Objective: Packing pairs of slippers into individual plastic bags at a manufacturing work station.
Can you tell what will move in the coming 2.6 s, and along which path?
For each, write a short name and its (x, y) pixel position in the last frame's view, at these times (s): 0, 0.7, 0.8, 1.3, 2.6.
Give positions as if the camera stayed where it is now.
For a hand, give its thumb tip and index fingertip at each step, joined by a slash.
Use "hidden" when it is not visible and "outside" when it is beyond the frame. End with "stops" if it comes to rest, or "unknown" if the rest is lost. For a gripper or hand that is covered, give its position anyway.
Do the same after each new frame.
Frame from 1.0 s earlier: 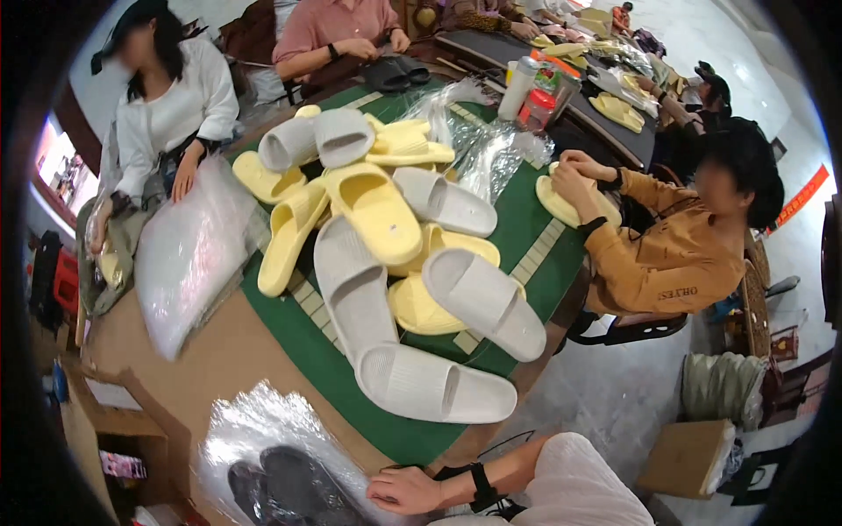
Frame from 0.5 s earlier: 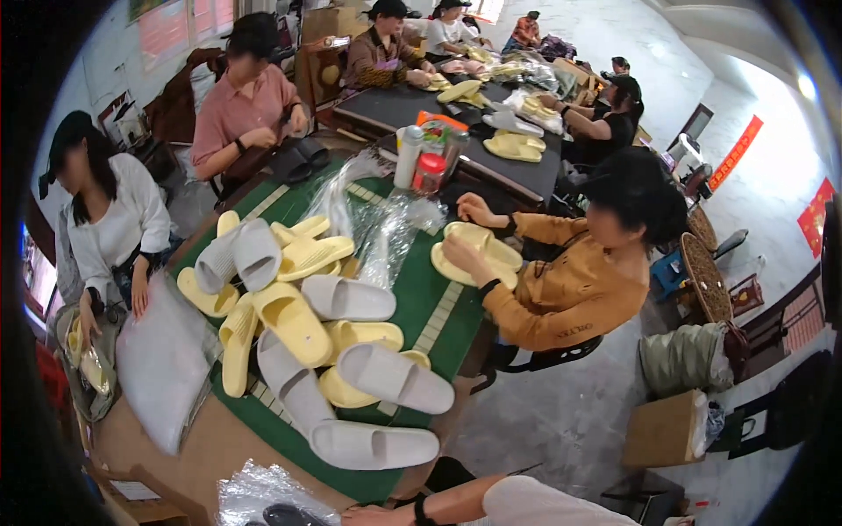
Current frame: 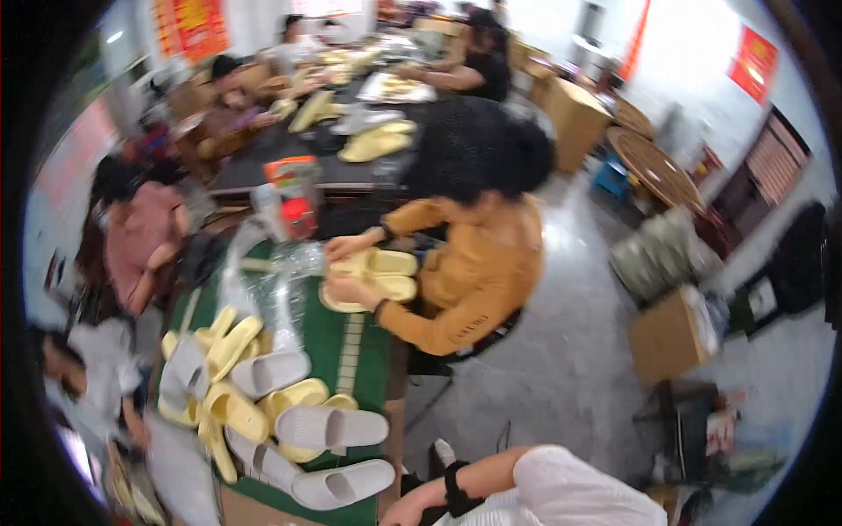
left hand: outside (372, 359)/(363, 354) (422, 315)/(415, 309) (594, 280)/(589, 275) outside
right hand: outside (516, 436)/(509, 414) (543, 418)/(538, 400) (647, 405)/(648, 406) outside

